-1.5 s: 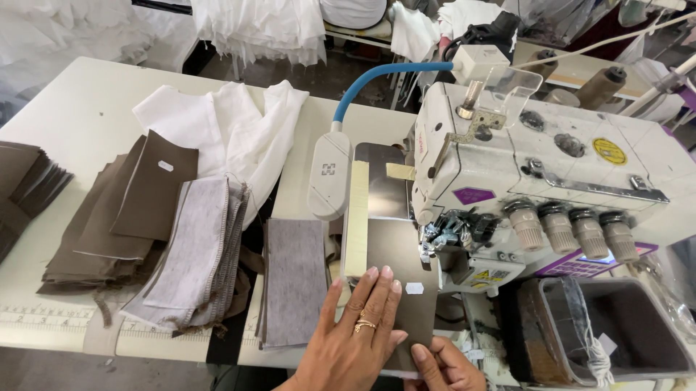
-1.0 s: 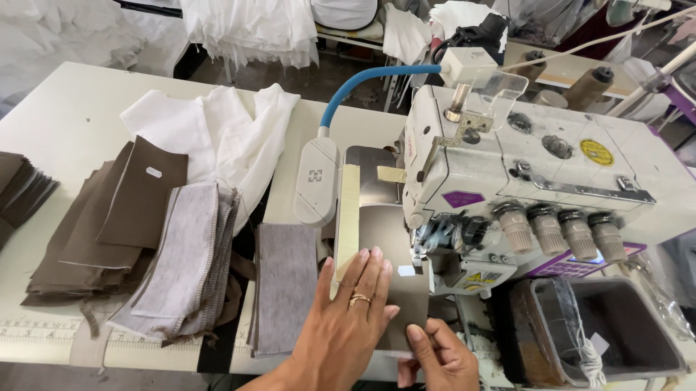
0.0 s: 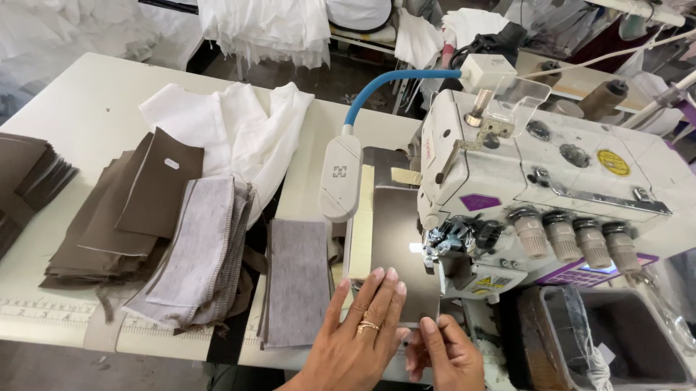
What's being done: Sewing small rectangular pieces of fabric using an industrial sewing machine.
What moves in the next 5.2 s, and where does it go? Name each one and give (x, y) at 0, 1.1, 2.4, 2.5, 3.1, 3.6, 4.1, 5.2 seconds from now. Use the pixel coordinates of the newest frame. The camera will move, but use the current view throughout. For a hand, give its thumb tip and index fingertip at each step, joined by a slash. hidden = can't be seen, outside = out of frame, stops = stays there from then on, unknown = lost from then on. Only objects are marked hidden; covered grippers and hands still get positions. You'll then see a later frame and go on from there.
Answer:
brown and grey fabric rectangle: (403, 255) (397, 246) (396, 234) (395, 229) (394, 217) (397, 215) (396, 205) (397, 183)
left hand: (411, 330)/(405, 286) (406, 315)/(401, 276) (410, 321)/(402, 281) (411, 317)/(402, 275) (422, 315)/(419, 277) (416, 311)/(416, 273) (428, 306)/(412, 260) (408, 239)/(410, 208)
right hand: (425, 320)/(417, 344) (427, 307)/(420, 339) (425, 310)/(433, 283) (425, 307)/(435, 279) (423, 302)/(440, 275) (427, 302)/(441, 274) (422, 332)/(438, 314) (410, 328)/(410, 316)

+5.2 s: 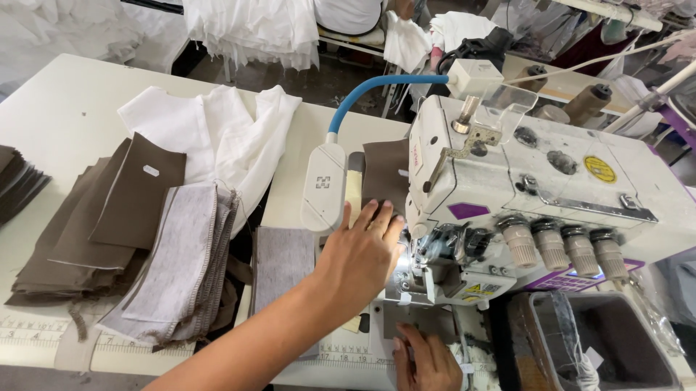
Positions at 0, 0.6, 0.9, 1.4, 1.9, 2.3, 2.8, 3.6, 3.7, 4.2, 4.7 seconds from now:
brown and grey fabric rectangle: (386, 190) (389, 171) (373, 166) (147, 271) stops
brown and grey fabric rectangle: (283, 272) (283, 272) (283, 272) (283, 272) (283, 272) (280, 294) (326, 364) (394, 345) stops
left hand: (396, 248)/(399, 216) (368, 191)/(375, 191) (356, 175)/(353, 178) (136, 204)/(151, 200) (210, 278)/(237, 268) (250, 354)/(257, 352) (287, 387)/(302, 380) (402, 354)/(387, 305) (402, 351)/(387, 300) (399, 339)/(385, 292) (395, 339)/(388, 297)
right hand: (399, 338)/(399, 325) (401, 342)/(400, 330) (399, 341)/(398, 332) (402, 342)/(398, 332) (290, 368)/(290, 342) (294, 366)/(291, 341) outside/(341, 339) (397, 373)/(388, 353) (398, 371)/(387, 351) (397, 361)/(384, 348) (398, 366)/(387, 356)

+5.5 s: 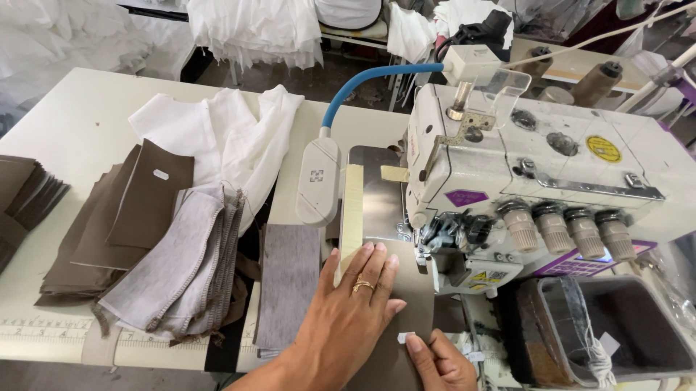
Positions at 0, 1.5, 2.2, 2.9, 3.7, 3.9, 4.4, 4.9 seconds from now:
brown and grey fabric rectangle: (405, 312) (397, 297) (396, 268) (397, 260) (389, 251) (388, 245) (388, 235) (387, 231)
left hand: (402, 301)/(394, 261) (387, 314)/(388, 278) (391, 275)/(387, 242) (397, 328)/(392, 287) (398, 324)/(390, 281) (398, 312)/(388, 271) (402, 316)/(391, 270) (397, 331)/(395, 290)
right hand: (410, 339)/(403, 348) (408, 345)/(403, 358) (413, 313)/(408, 332) (421, 325)/(412, 352) (416, 316)/(412, 351) (416, 309)/(414, 341) (423, 311)/(420, 323) (419, 314)/(425, 289)

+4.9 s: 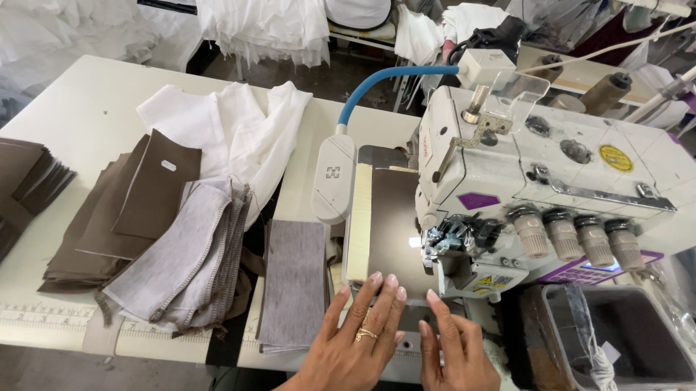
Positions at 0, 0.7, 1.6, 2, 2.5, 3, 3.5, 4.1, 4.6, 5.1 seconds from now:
brown and grey fabric rectangle: (397, 234) (396, 233) (396, 233) (396, 231) (395, 220) (395, 218) (395, 213) (395, 204) (396, 192) (394, 181)
left hand: (406, 334)/(405, 293) (381, 303)/(398, 283) (388, 314)/(399, 287) (385, 310)/(398, 284) (396, 295)/(396, 270) (396, 304)/(400, 278) (400, 296)/(399, 269) (403, 284)/(398, 256) (415, 280)/(396, 240) (368, 237)/(398, 212)
right hand: (426, 318)/(434, 293) (434, 301)/(433, 286) (436, 305)/(437, 287) (433, 305)/(436, 283) (435, 300)/(439, 279) (433, 299)/(437, 279) (435, 298)/(438, 274) (427, 316)/(447, 297) (401, 341)/(406, 329) (397, 338)/(398, 326)

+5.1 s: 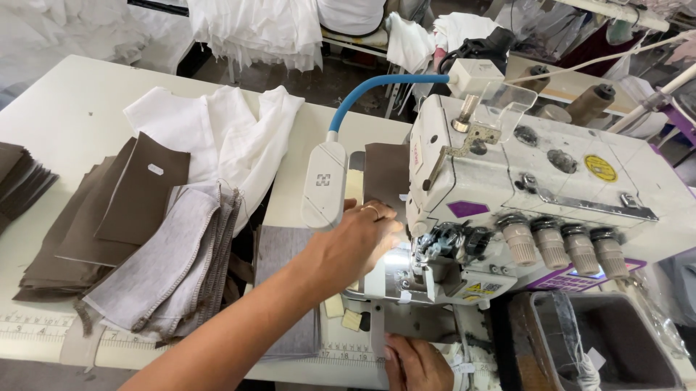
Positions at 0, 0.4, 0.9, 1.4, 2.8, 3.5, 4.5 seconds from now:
brown and grey fabric rectangle: (386, 189) (391, 167) (372, 168) (117, 273) (157, 263) stops
brown and grey fabric rectangle: (281, 266) (281, 266) (281, 266) (281, 266) (298, 341) (401, 348) (397, 335)
left hand: (360, 245)/(390, 220) (387, 198)/(396, 200) (359, 172)/(361, 169) (150, 175)/(166, 169) (258, 376)/(286, 367) (407, 361)/(392, 309) (409, 346)/(386, 296)
right hand: (389, 347)/(389, 335) (391, 347)/(388, 336) (392, 351)/(389, 341) (375, 352)/(375, 343) (328, 374)/(334, 329) (400, 379)/(393, 358) (404, 360)/(391, 339)

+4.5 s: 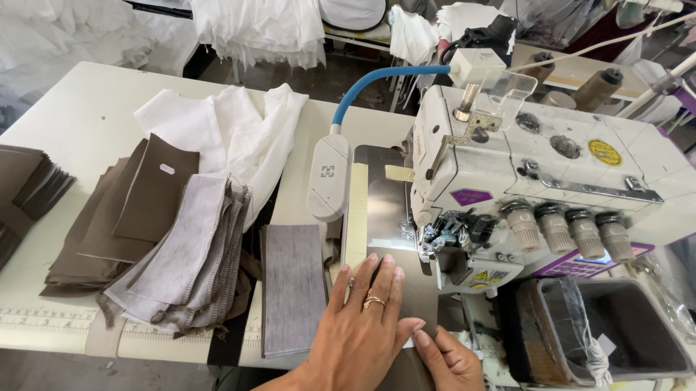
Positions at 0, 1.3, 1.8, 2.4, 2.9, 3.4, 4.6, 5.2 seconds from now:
brown and grey fabric rectangle: (411, 313) (410, 305) (406, 301) (402, 305) (402, 285) (402, 263) (401, 252) (395, 230)
left hand: (423, 319)/(400, 273) (415, 305)/(402, 260) (414, 317)/(402, 268) (404, 338)/(393, 292) (404, 316)/(393, 272) (405, 289)/(395, 246) (407, 321)/(400, 278) (408, 304)/(395, 254)
right hand: (418, 337)/(406, 318) (415, 335)/(408, 344) (415, 342)/(407, 347) (409, 354)/(401, 360) (413, 330)/(418, 365) (419, 306)/(417, 338) (428, 311)/(422, 343) (430, 299)/(423, 320)

